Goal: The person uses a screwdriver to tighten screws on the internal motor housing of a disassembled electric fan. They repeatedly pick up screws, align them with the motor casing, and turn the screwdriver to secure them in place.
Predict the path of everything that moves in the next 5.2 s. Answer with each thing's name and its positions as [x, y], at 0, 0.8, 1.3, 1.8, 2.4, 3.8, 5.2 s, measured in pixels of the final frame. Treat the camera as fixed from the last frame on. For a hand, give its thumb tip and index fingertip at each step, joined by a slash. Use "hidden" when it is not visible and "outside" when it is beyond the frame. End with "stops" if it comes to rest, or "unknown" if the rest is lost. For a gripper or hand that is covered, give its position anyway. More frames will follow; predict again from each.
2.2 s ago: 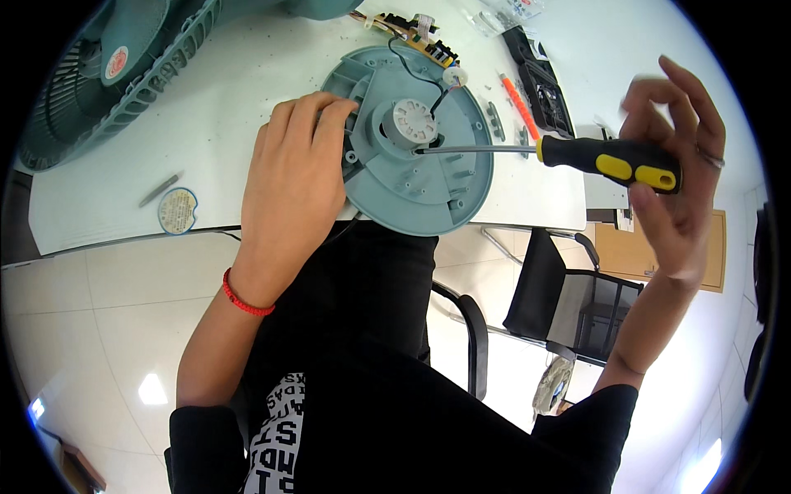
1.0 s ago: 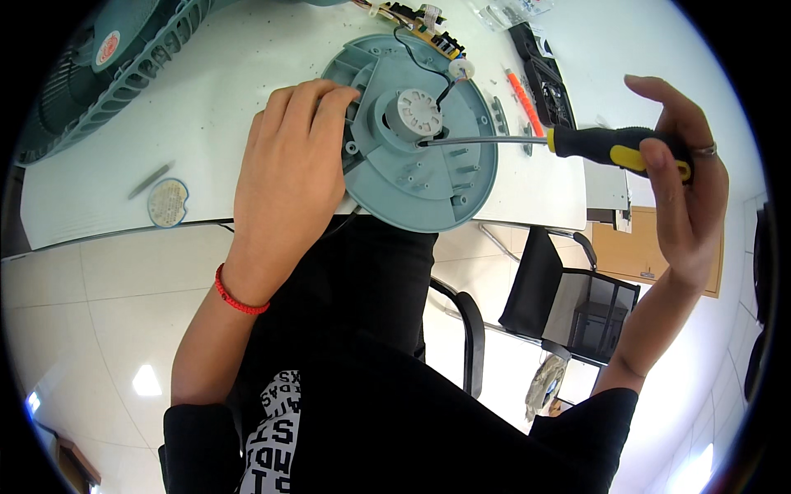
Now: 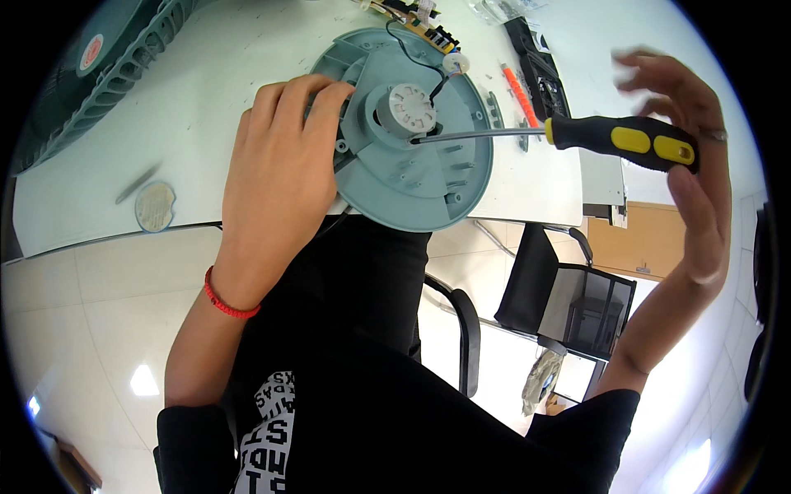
black and yellow screwdriver: [566, 132] [554, 118] [555, 126] [563, 127] [554, 117] [521, 62] [455, 30]
left hand: [314, 135]/[342, 91] [307, 140]/[353, 92] [313, 140]/[352, 95] [307, 141]/[353, 93] [321, 140]/[347, 97] [452, 85]/[433, 78] [408, 81]/[410, 70]
right hand: [659, 155]/[632, 96] [729, 149]/[703, 171] unknown

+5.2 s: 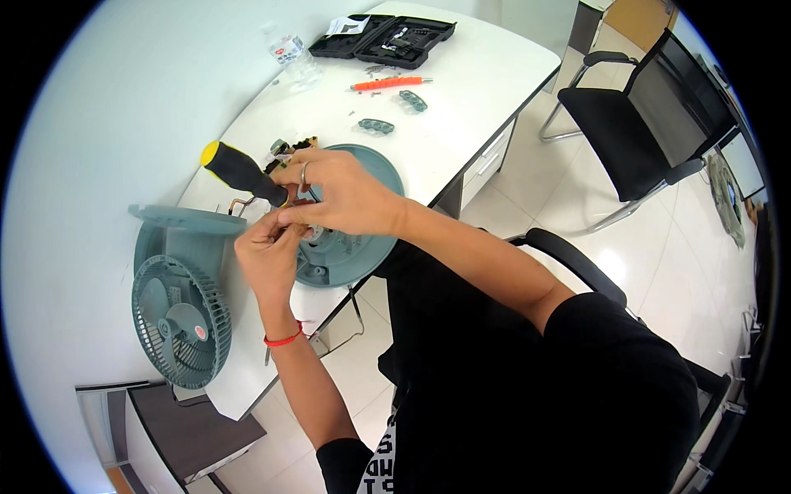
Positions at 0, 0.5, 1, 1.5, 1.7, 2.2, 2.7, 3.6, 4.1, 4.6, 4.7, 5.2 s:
black and yellow screwdriver: [268, 189] [269, 183] [279, 168] [276, 177] [274, 183] [276, 189] [278, 194] [278, 194] [274, 194] [276, 197] [276, 195] [274, 183]
left hand: [300, 216]/[297, 207] [314, 218]/[309, 213] [321, 218]/[311, 212] [311, 218]/[307, 211] [311, 220]/[307, 213] [313, 224]/[308, 219] [313, 226]/[308, 220] [315, 228]/[311, 221] [314, 226]/[308, 224] [316, 226]/[310, 213] [314, 226]/[309, 217] [314, 217]/[310, 216]
right hand: [287, 217]/[276, 183] [295, 207]/[279, 183] [295, 200]/[284, 166] [291, 203]/[280, 167] [292, 206]/[280, 174] [296, 211]/[279, 183] [296, 216]/[279, 185] [298, 215]/[277, 181] [295, 216]/[276, 184] [296, 217]/[277, 189] [293, 218]/[276, 191] [297, 211]/[295, 201]

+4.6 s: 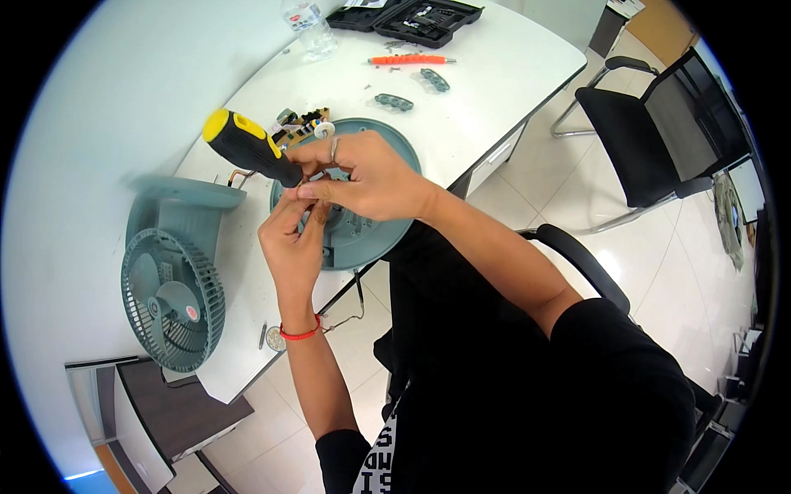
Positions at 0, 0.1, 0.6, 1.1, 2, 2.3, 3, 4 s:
black and yellow screwdriver: [282, 169] [282, 168] [281, 154] [281, 163] [275, 137] [275, 137] [267, 136] [310, 94]
left hand: [323, 203]/[317, 189] [321, 204]/[316, 193] [322, 194]/[317, 192] [323, 195]/[314, 191] [325, 194]/[315, 187] [328, 190]/[320, 184] [317, 188]/[307, 180] [322, 212]/[315, 189]
right hand: [304, 193]/[284, 161] [301, 194]/[283, 163] [305, 186]/[304, 175] [310, 193]/[305, 174] [239, 173]/[222, 99] [232, 177]/[225, 111] [224, 173]/[219, 108] [243, 120]/[239, 63]

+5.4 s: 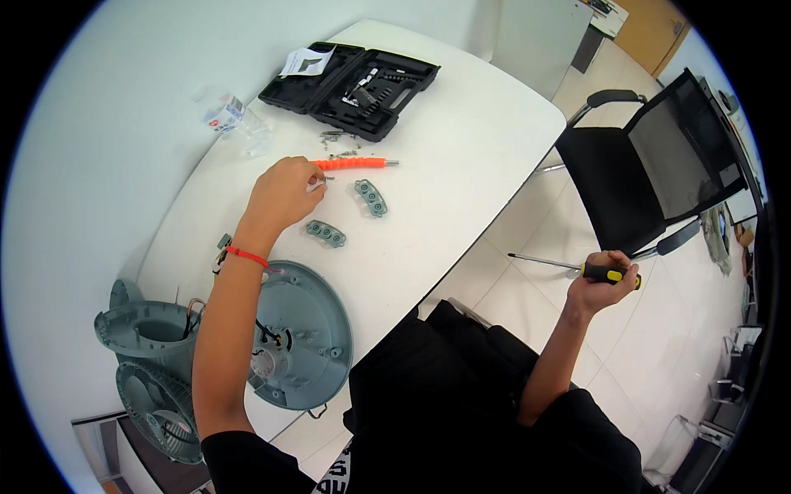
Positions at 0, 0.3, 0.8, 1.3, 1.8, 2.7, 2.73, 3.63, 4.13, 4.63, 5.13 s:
black and yellow screwdriver: [583, 269] [578, 275] [577, 269] [538, 284] [336, 372] [342, 398] [336, 396] [236, 380] [234, 383] [232, 385] [230, 391]
small metal screw: hidden hidden [327, 175] [257, 377] [278, 365] [301, 385] [300, 384] [278, 361] stops
left hand: [318, 188]/[314, 180] [322, 182]/[322, 177] [322, 176]/[321, 169] [258, 378]/[246, 372] [278, 369]/[273, 369] [303, 380]/[283, 407] [302, 380]/[283, 405] [273, 362]/[257, 361] [273, 362]/[261, 353] stops
right hand: [635, 269]/[610, 255] [630, 271]/[607, 259] [624, 261]/[603, 255] [614, 259]/[571, 268] [383, 350]/[362, 332] [386, 396]/[362, 372] [378, 393]/[358, 369] [146, 353]/[192, 357] [143, 371]/[185, 354] [146, 375]/[185, 356] [146, 387]/[181, 361]

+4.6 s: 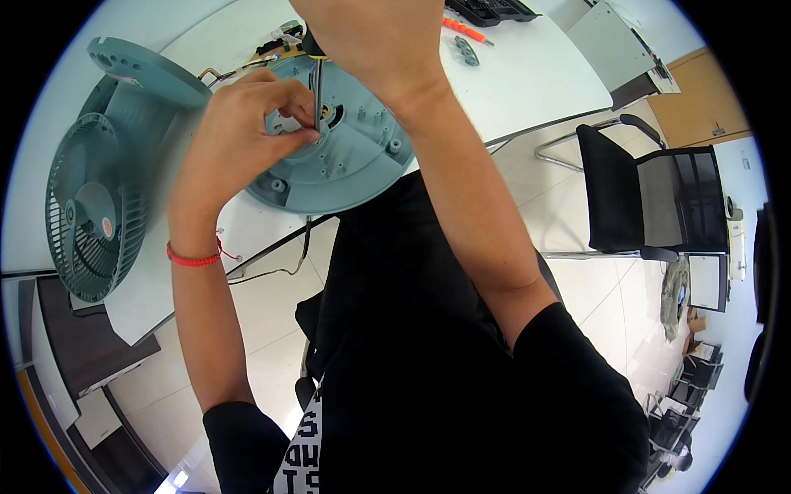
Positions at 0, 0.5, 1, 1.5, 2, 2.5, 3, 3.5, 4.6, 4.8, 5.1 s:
black and yellow screwdriver: [316, 52] [307, 57] [279, 51] [282, 17] [290, 50] [287, 59] [303, 54] [292, 54] [373, 42] [406, 11] [397, 16]
left hand: [305, 133]/[303, 113] [305, 134]/[302, 116] [304, 121]/[295, 117] [313, 115]/[300, 115] [310, 101]/[306, 98] [313, 106]/[302, 98] [320, 105]/[310, 86] [297, 134]/[286, 102] [276, 196]/[264, 145] [277, 194]/[266, 146] [280, 190]/[269, 150]
right hand: outside outside outside [239, 22]/outside outside [266, 4]/outside unknown

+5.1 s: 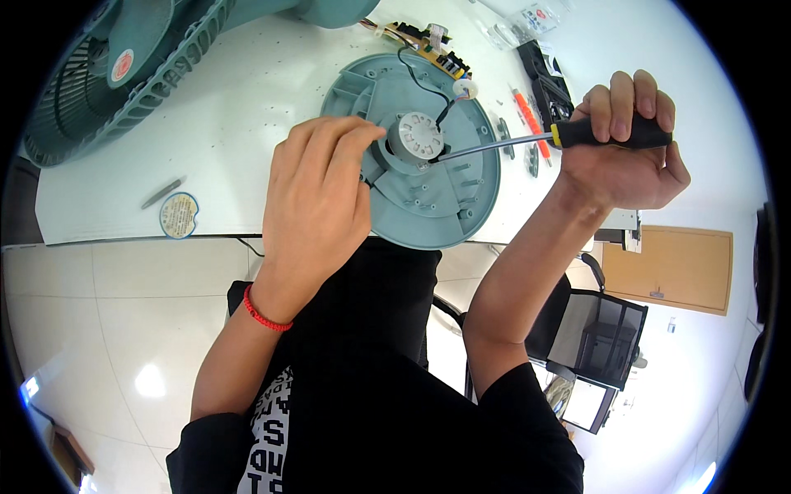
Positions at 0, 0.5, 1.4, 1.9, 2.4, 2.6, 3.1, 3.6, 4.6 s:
black and yellow screwdriver: [565, 135] [566, 141] [552, 148] [561, 157] [557, 164] [565, 171] [559, 171] [570, 157] [545, 125]
right hand: [675, 153]/[666, 135] [679, 164]/[670, 149] [700, 254]/[721, 265] [731, 223]/[694, 184] [691, 214]/[667, 195] [709, 251]/[698, 233] [691, 186]/[657, 177] [734, 151]/[693, 184] [649, 43]/outside

